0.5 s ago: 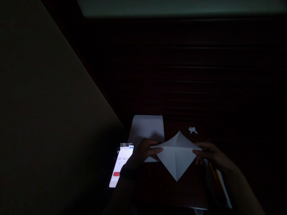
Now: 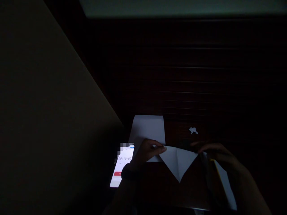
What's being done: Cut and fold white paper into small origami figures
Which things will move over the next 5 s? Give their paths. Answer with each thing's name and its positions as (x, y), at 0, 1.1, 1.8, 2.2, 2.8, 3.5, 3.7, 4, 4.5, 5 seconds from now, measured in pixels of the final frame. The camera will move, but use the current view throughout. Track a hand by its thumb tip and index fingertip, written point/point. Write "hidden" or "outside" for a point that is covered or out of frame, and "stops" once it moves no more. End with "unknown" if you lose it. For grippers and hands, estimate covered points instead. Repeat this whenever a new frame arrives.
creased white square paper: (178, 160) (168, 152) (164, 150) (166, 146) (174, 150) (177, 154) (178, 158) (179, 146) (169, 147) (176, 157)
left hand: (165, 150)/(166, 150) (151, 135)/(155, 130) (151, 136)/(153, 132) (163, 141)/(164, 139) (168, 149)/(170, 146) (168, 152)/(171, 146) (168, 153)/(171, 146) (160, 139)/(164, 133) (157, 136)/(157, 136) (170, 142)/(168, 137)
right hand: (205, 154)/(198, 151) (195, 149)/(194, 156) (170, 163)/(170, 142) (180, 148)/(175, 140) (181, 151)/(178, 145) (185, 155)/(181, 146) (187, 154)/(183, 145) (188, 147)/(186, 143) (183, 158)/(177, 142) (176, 149)/(175, 146)

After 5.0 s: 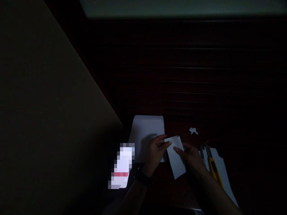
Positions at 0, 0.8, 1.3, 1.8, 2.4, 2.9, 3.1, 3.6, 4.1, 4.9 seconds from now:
creased white square paper: (176, 156) (177, 164) (174, 168) (176, 158) (177, 170) (175, 172) (176, 172) (175, 173) (174, 170) (170, 175)
left hand: (170, 142)/(168, 137) (174, 146)/(172, 141) (176, 148)/(173, 144) (172, 150)/(176, 149) (173, 168)/(174, 162) (171, 168)/(170, 163) (171, 169)/(171, 164) (174, 171)/(174, 155) (171, 169)/(170, 160) (170, 164)/(170, 161)
right hand: (176, 149)/(175, 146) (180, 145)/(180, 140) (182, 153)/(184, 158) (189, 148)/(187, 150) (192, 168)/(183, 168) (194, 171)/(183, 173) (194, 174)/(181, 174) (193, 168)/(182, 171) (192, 170)/(183, 172) (187, 179)/(173, 175)

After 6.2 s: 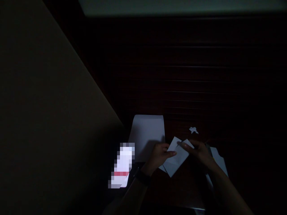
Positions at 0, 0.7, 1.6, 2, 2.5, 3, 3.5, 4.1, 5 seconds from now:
creased white square paper: (175, 156) (181, 162) (181, 164) (179, 163) (181, 164) (181, 165) (181, 165) (181, 165) (178, 165)
left hand: (177, 153)/(176, 151) (179, 150)/(181, 157) (178, 152)/(179, 144) (175, 150)/(175, 143) (175, 151)/(176, 143) (175, 151)/(176, 144) (175, 152)/(176, 143) (176, 151)/(176, 143) (173, 146)/(175, 143)

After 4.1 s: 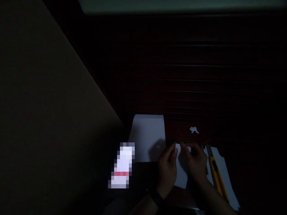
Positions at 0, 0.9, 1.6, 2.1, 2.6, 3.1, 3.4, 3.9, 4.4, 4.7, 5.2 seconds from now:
creased white square paper: (181, 166) (178, 166) (177, 164) (178, 166) (179, 169) (176, 164) (179, 163) (180, 160) (181, 156) (175, 150) (176, 153)
left hand: (176, 152)/(177, 144) (174, 146)/(175, 143) (171, 145)/(170, 139) (173, 146)/(174, 150) (172, 146)/(174, 148) (168, 143)/(169, 145) (172, 146)/(173, 152) (171, 146)/(176, 146) (175, 148)/(181, 148) (169, 143)/(175, 142) (171, 144)/(177, 143)
right hand: (183, 145)/(184, 146) (180, 146)/(183, 142) (184, 144)/(184, 150) (184, 144)/(183, 150) (185, 146)/(184, 148) (181, 147)/(182, 155) (183, 146)/(183, 152) (187, 142)/(185, 148) (187, 142)/(185, 143) (182, 145)/(179, 145) (183, 145)/(181, 147)

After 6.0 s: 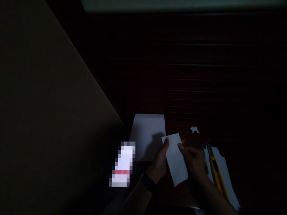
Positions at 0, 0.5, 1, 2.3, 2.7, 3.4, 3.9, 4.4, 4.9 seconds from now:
creased white square paper: (175, 159) (174, 159) (174, 161) (189, 192) (199, 188) (182, 152) (173, 152) (171, 152) (170, 149)
left hand: (168, 140)/(179, 141) (167, 139)/(179, 138) (169, 140)/(173, 138) (181, 178)/(182, 176) (172, 163)/(173, 164) (164, 139)/(175, 139) (168, 140)/(178, 136) (167, 139)/(177, 135) (165, 137)/(173, 132)
right hand: (181, 147)/(181, 155) (179, 149)/(179, 158) (179, 151)/(181, 161) (183, 181)/(192, 182) (192, 175)/(203, 177) (186, 145)/(187, 152) (180, 147)/(177, 152) (178, 149)/(178, 156) (179, 149)/(178, 155)

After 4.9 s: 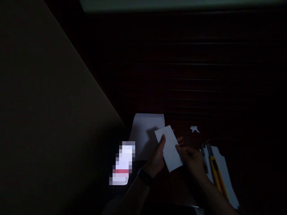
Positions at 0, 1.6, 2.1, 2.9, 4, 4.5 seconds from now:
creased white square paper: (170, 148) (171, 155) (175, 171) (172, 158) (178, 162) (174, 157)
left hand: (164, 136)/(173, 131) (161, 135)/(163, 130) (177, 165)/(175, 167) (172, 150)/(171, 156) (174, 153)/(176, 158) (172, 150)/(173, 153)
right hand: (178, 148)/(177, 154) (182, 150)/(181, 154) (181, 162)/(177, 166) (178, 153)/(176, 152) (184, 151)/(182, 148) (193, 145)/(192, 141)

